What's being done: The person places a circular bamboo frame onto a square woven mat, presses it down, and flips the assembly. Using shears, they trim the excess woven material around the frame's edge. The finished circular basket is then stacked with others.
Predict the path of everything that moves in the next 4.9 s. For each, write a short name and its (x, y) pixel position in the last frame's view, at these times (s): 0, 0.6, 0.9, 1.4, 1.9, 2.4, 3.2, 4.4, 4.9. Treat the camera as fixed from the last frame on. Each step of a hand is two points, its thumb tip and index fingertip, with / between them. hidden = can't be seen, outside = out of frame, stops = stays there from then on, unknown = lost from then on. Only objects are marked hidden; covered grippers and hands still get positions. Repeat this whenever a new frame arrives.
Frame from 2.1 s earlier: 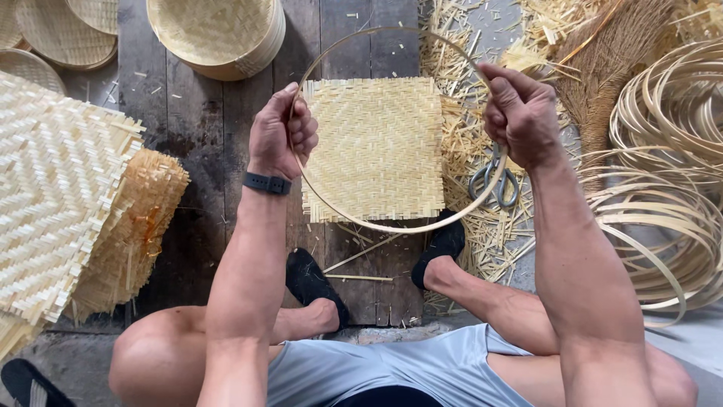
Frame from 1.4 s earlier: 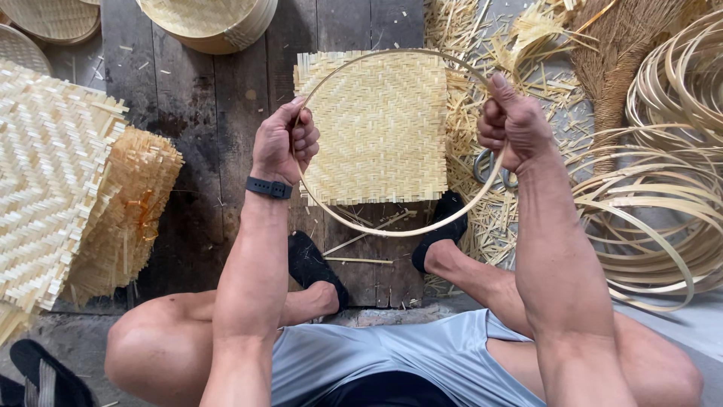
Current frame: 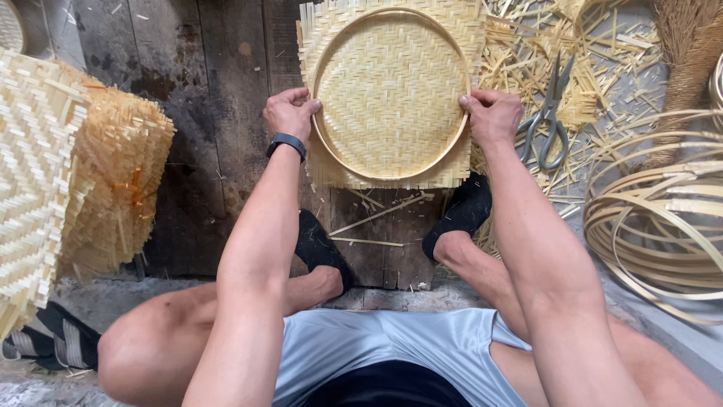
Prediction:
circular bamboo hoop: (391, 95) (390, 98) (391, 92) (391, 99) (394, 100) (389, 101) (383, 113) (364, 85) (379, 118)
square woven bamboo mat: (391, 93) (391, 93) (391, 93) (391, 93) (386, 80) (386, 88) (382, 106) (363, 79) (378, 112)
left hand: (316, 105)/(306, 93) (315, 107)/(311, 101) (316, 100)/(311, 94) (370, 42)/(364, 20) (383, 11)/(385, 13) (381, 11)/(372, 35) (377, 22)/(354, 12) (245, 81)/(244, 88) (294, 94)/(308, 113)
right hand: (464, 101)/(471, 92) (463, 100)/(470, 92) (462, 100)/(469, 94) (368, 166)/(383, 122) (363, 96)/(366, 77) (412, 2)/(416, 9) outside/(389, 3) (594, 100)/(599, 108) (459, 93)/(456, 108)

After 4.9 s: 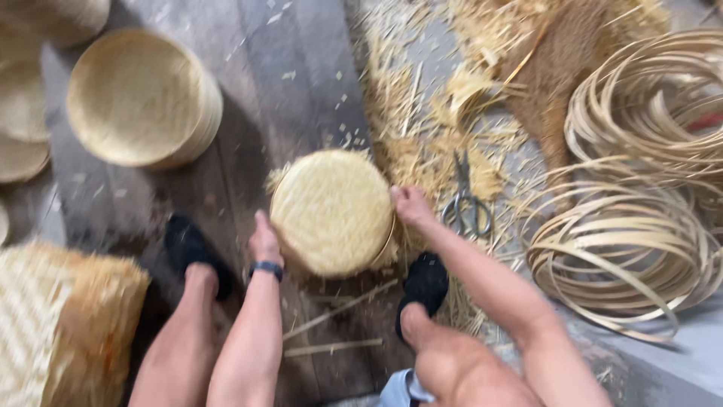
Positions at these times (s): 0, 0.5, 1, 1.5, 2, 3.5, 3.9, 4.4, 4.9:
circular bamboo hoop: (333, 217) (332, 208) (345, 211) (348, 224) (348, 224) (336, 220) (334, 219) (335, 220) (331, 227)
square woven bamboo mat: (331, 213) (326, 209) (345, 208) (348, 225) (347, 224) (336, 218) (334, 218) (336, 219) (331, 224)
round wooden mold: hidden (335, 200) (345, 210) (347, 222) (349, 221) (336, 220) (333, 220) (334, 221) (331, 227)
metal shears: (465, 200) (465, 200) (465, 200) (465, 200) (458, 200) (401, 202) (392, 196) (391, 194) (384, 194)
left hand: (259, 212)/(275, 225) (228, 193)/(256, 190) (315, 213)/(281, 207) (335, 238)/(298, 213) (339, 232)/(300, 211) (360, 253)/(353, 207) (356, 257)/(357, 213) (340, 264)/(359, 224) (375, 248)/(343, 219)
right hand: (390, 186)/(393, 197) (427, 164)/(409, 166) (375, 200)/(385, 172) (362, 221)/(368, 189) (453, 233)/(471, 218) (411, 214)/(423, 208) (399, 210)/(416, 201) (400, 206)/(414, 203) (399, 212)/(407, 198)

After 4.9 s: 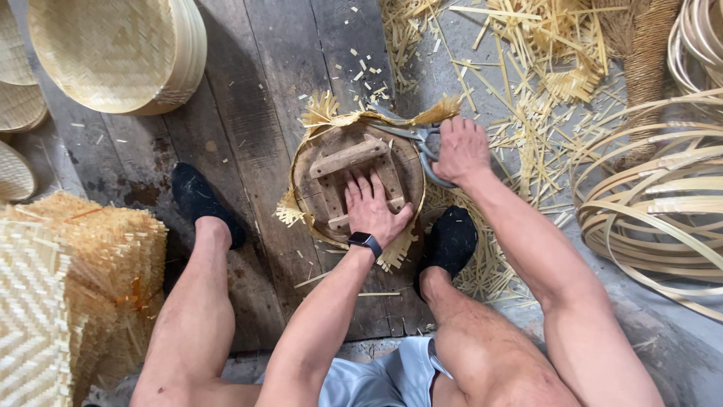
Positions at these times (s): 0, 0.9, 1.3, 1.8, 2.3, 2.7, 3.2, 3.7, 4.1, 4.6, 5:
square woven bamboo mat: (358, 182) (357, 188) (357, 193) (353, 191) (351, 189) (353, 190) (355, 191) (357, 191) (357, 194) (361, 193) (364, 196)
metal shears: (421, 138) (423, 146) (443, 161) (436, 157) (429, 151) (438, 156) (441, 161) (452, 170) (430, 157) stops
left hand: (411, 207)/(373, 172) (378, 247)/(377, 196) (389, 211)/(343, 168) (396, 200)/(352, 160) (390, 214)/(362, 165) (379, 229)/(378, 177) (386, 216)/(356, 177) (397, 210)/(363, 178) (394, 221)/(366, 179) (387, 236)/(376, 189) (380, 242)/(381, 194)
right hand: (443, 156)/(453, 138) (432, 156)/(451, 143) (453, 167)/(469, 162) (445, 166)/(467, 155) (441, 163)/(462, 151) (457, 161)/(465, 157) (456, 164)/(471, 165) (450, 169)/(472, 161) (448, 153)/(458, 157) (458, 158)/(468, 159) (445, 160)/(459, 154)

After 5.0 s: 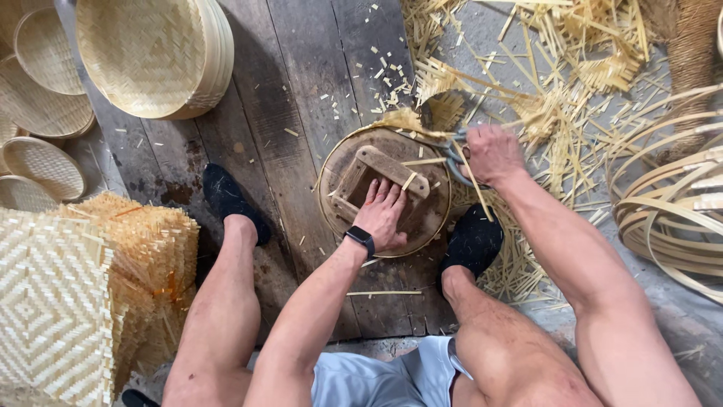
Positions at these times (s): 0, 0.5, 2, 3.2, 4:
circular bamboo hoop: (384, 191) (381, 189) (374, 189) (384, 192) (398, 167)
round wooden mold: (383, 191) (380, 189) (376, 192) (382, 194) (396, 168)
metal shears: (450, 145) (442, 141) (532, 127) stops
left hand: (400, 237)/(401, 188) (381, 239)/(400, 197) (400, 133)/(396, 125) (320, 184)/(321, 188) (390, 237)/(384, 237)
right hand: (467, 151)/(482, 145) (463, 151)/(480, 143) (432, 180)/(437, 180) (444, 208)/(451, 195) (462, 195)/(465, 195)

